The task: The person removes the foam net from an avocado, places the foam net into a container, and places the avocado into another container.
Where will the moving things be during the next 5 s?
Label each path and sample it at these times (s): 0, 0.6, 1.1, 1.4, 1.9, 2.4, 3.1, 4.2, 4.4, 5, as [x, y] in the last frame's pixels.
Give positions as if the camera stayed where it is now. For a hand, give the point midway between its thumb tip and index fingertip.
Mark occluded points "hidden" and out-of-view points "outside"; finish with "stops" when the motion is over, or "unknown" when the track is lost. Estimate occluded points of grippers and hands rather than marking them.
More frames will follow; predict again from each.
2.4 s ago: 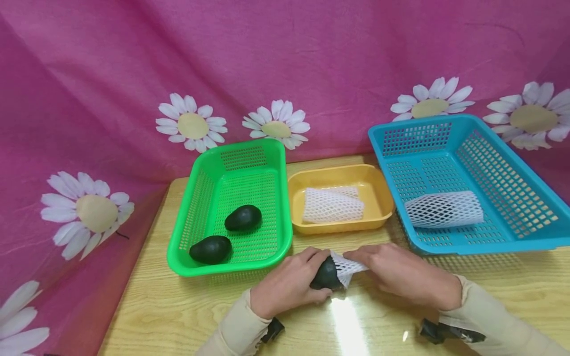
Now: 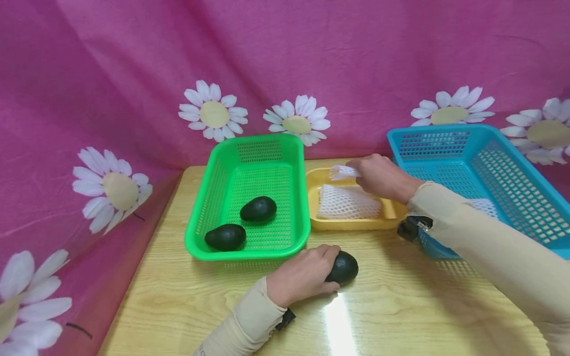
white foam net: [347, 173] [348, 180] [349, 184] [352, 184] [356, 186] [366, 185] stops
right hand: [351, 174] [355, 179] [354, 189] [354, 189] [358, 186] [358, 198] [353, 226] [337, 260] stops

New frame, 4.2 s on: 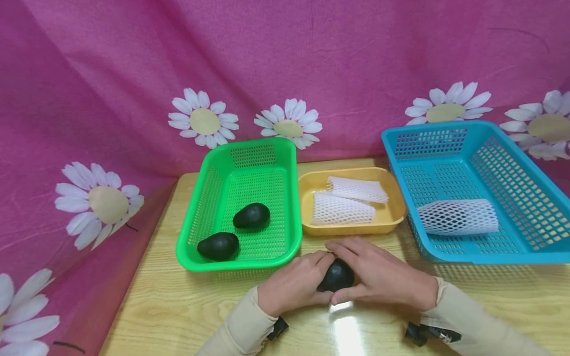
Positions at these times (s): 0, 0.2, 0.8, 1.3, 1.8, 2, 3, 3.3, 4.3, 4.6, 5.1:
dark avocado: [336, 275] [337, 275] [339, 276] [338, 273] [327, 260] [320, 254] [301, 238] [289, 230] [271, 229] [269, 230] [266, 232]
left hand: [338, 274] [338, 273] [343, 272] [343, 268] [330, 256] [324, 250] [306, 235] [296, 228] [279, 227] [276, 228] [274, 230]
right hand: [330, 267] [331, 268] [333, 266] [331, 262] [329, 252] [328, 247] [324, 239] [321, 237] [297, 226] [290, 228] [284, 230]

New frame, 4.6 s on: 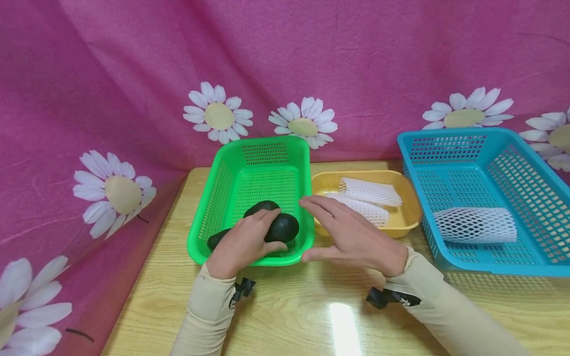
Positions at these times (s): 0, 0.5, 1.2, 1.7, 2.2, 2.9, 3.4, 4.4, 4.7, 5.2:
dark avocado: [281, 228] [278, 230] [279, 231] [277, 236] [274, 237] [269, 242] [274, 250] stops
left hand: [287, 227] [284, 228] [284, 230] [283, 235] [281, 233] [279, 230] [282, 226] [297, 218] [305, 217] [320, 215]
right hand: [303, 227] [296, 228] [296, 229] [296, 229] [296, 228] [299, 227] [307, 224] [340, 216] [349, 213] [373, 208]

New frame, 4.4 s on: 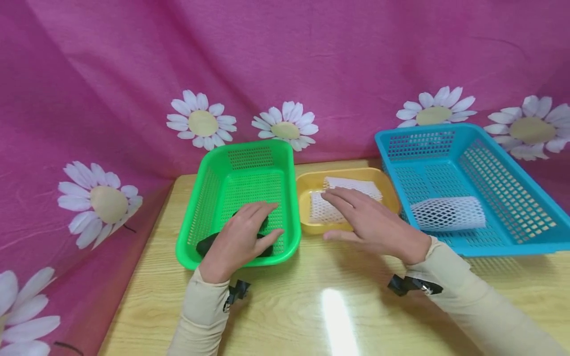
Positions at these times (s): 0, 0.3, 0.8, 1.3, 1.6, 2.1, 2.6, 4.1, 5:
left hand: [284, 217] [291, 216] [305, 213] [323, 211] [334, 209] [350, 211] [363, 211] [389, 217] [398, 220]
right hand: [325, 213] [333, 210] [355, 204] [377, 201] [391, 201] [408, 200] [419, 198] [422, 214] [423, 220]

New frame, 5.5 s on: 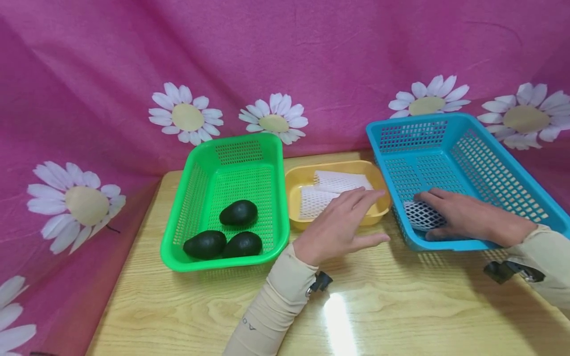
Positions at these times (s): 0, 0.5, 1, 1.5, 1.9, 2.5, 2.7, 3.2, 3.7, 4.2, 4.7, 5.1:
dark avocado: [427, 215] [428, 216] [428, 216] [432, 204] [431, 196] [423, 188] [423, 185] [406, 188] [377, 210] [360, 229] [349, 244] [344, 253]
white foam net: [425, 215] [425, 216] [426, 216] [431, 205] [431, 198] [423, 190] [422, 187] [404, 190] [373, 215] [357, 234] [346, 247] [342, 256]
left hand: [385, 214] [384, 213] [381, 212] [380, 215] [371, 216] [356, 221] [353, 222] [350, 223] [343, 225] [339, 232] [330, 238] [331, 244]
right hand: [415, 215] [417, 216] [416, 214] [422, 205] [421, 196] [413, 188] [412, 185] [398, 188] [369, 209] [355, 226] [344, 240] [341, 250]

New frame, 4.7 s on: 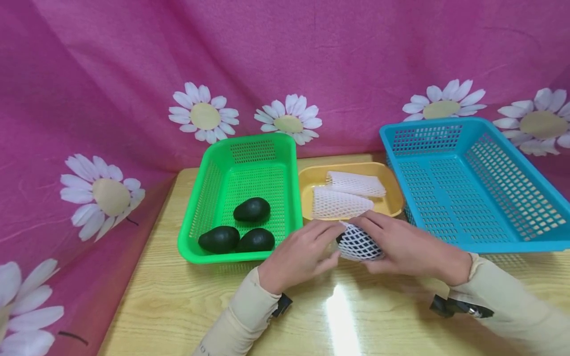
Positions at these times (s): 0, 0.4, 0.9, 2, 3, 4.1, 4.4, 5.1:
dark avocado: [362, 242] [356, 251] [353, 259] [348, 260] [346, 259] [341, 258] stops
white foam net: [361, 243] [356, 252] [357, 260] [353, 262] [354, 259] [357, 250] [363, 246] [372, 237]
left hand: [342, 236] [343, 243] [348, 252] [342, 259] [347, 254] [343, 252] [339, 253] [337, 256]
right hand: [356, 239] [352, 249] [350, 255] [351, 256] [355, 250] [361, 243] [366, 239] [369, 232]

